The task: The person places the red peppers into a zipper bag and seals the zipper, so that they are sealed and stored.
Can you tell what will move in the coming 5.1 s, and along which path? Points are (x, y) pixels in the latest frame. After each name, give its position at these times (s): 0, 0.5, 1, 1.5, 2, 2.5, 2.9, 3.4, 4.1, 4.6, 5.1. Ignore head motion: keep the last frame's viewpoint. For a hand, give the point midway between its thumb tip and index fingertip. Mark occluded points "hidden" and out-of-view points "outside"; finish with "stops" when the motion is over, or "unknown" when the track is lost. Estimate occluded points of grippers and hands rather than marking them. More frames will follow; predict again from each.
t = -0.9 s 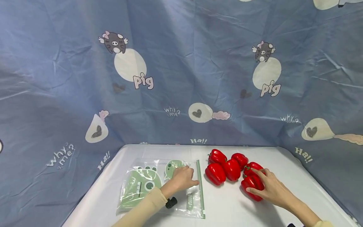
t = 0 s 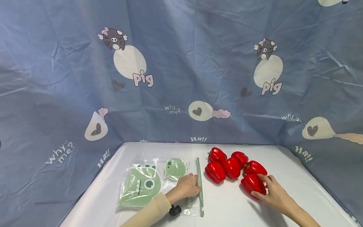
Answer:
clear zipper bag with green dinosaur print: (161, 185) (163, 173) (165, 168) stops
red bell pepper: (253, 186) (253, 185) (251, 185) (249, 182) (245, 178) (236, 171) (225, 168) (215, 166) (208, 169) (203, 171) (202, 175)
left hand: (194, 187) (184, 184) (185, 176) (184, 173) (185, 173) (185, 171) stops
right hand: (250, 185) (253, 186) (251, 187) (249, 184) (244, 178) (236, 173) (224, 169) (216, 167) (208, 168) (204, 171) (202, 175)

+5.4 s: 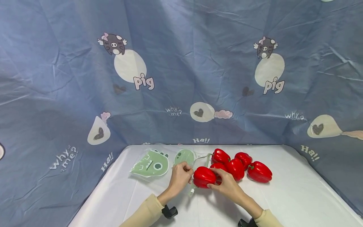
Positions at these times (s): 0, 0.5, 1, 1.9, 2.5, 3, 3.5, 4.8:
clear zipper bag with green dinosaur print: (169, 168) (168, 170) (167, 171) (162, 177) (161, 178) (160, 180) stops
red bell pepper: (204, 177) (199, 181) (198, 182) (195, 181) (193, 182) hidden hidden (193, 186)
left hand: (188, 171) (186, 175) (187, 178) (189, 180) stops
right hand: (205, 177) (200, 181) (197, 182) (190, 183) (189, 182) (187, 183) (191, 181) (225, 165)

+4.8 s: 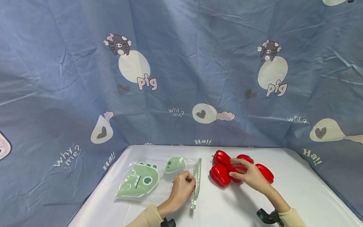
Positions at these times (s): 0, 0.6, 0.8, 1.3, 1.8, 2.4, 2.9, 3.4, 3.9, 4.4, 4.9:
red bell pepper: (264, 174) (264, 174) (264, 174) (264, 174) (264, 174) (262, 174) (262, 173) (265, 172) (267, 167) (265, 163) (261, 162)
right hand: (226, 167) (250, 161) (256, 161) (265, 166) (264, 171) (262, 175) (262, 175) (267, 172) (267, 167) (264, 164) (261, 161)

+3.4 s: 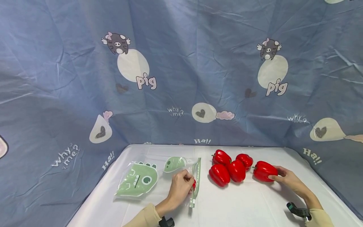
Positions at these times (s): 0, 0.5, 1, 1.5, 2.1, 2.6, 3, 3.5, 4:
red bell pepper: (265, 172) (266, 167) (265, 163) (261, 161) (249, 161) (239, 164) (231, 170) (222, 175) (214, 181)
right hand: (267, 172) (267, 167) (264, 163) (261, 161) (250, 161) (239, 164) (231, 169) (222, 174) (214, 180)

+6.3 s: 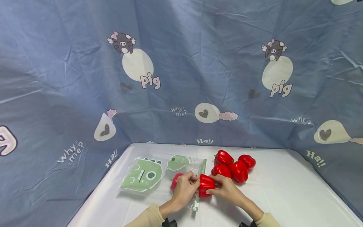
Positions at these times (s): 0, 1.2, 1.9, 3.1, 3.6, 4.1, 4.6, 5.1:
red bell pepper: (176, 183) (171, 184) (165, 184) stops
red bell pepper: (205, 186) (201, 187) hidden (181, 184) stops
right hand: (204, 184) (197, 185) (192, 189) (191, 190) (200, 187) (211, 185) (222, 174) (233, 165)

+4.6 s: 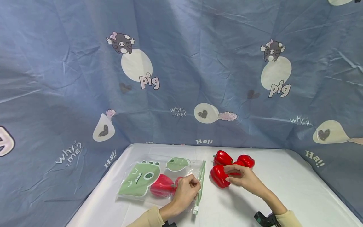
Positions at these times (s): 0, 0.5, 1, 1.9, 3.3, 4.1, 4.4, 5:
red bell pepper: (238, 172) (238, 172) (238, 172) (238, 172) (238, 170) (237, 166) (237, 165) (238, 163)
right hand: (222, 174) (232, 165) (238, 163) (239, 169) (237, 173) (238, 168) (238, 166) (238, 164)

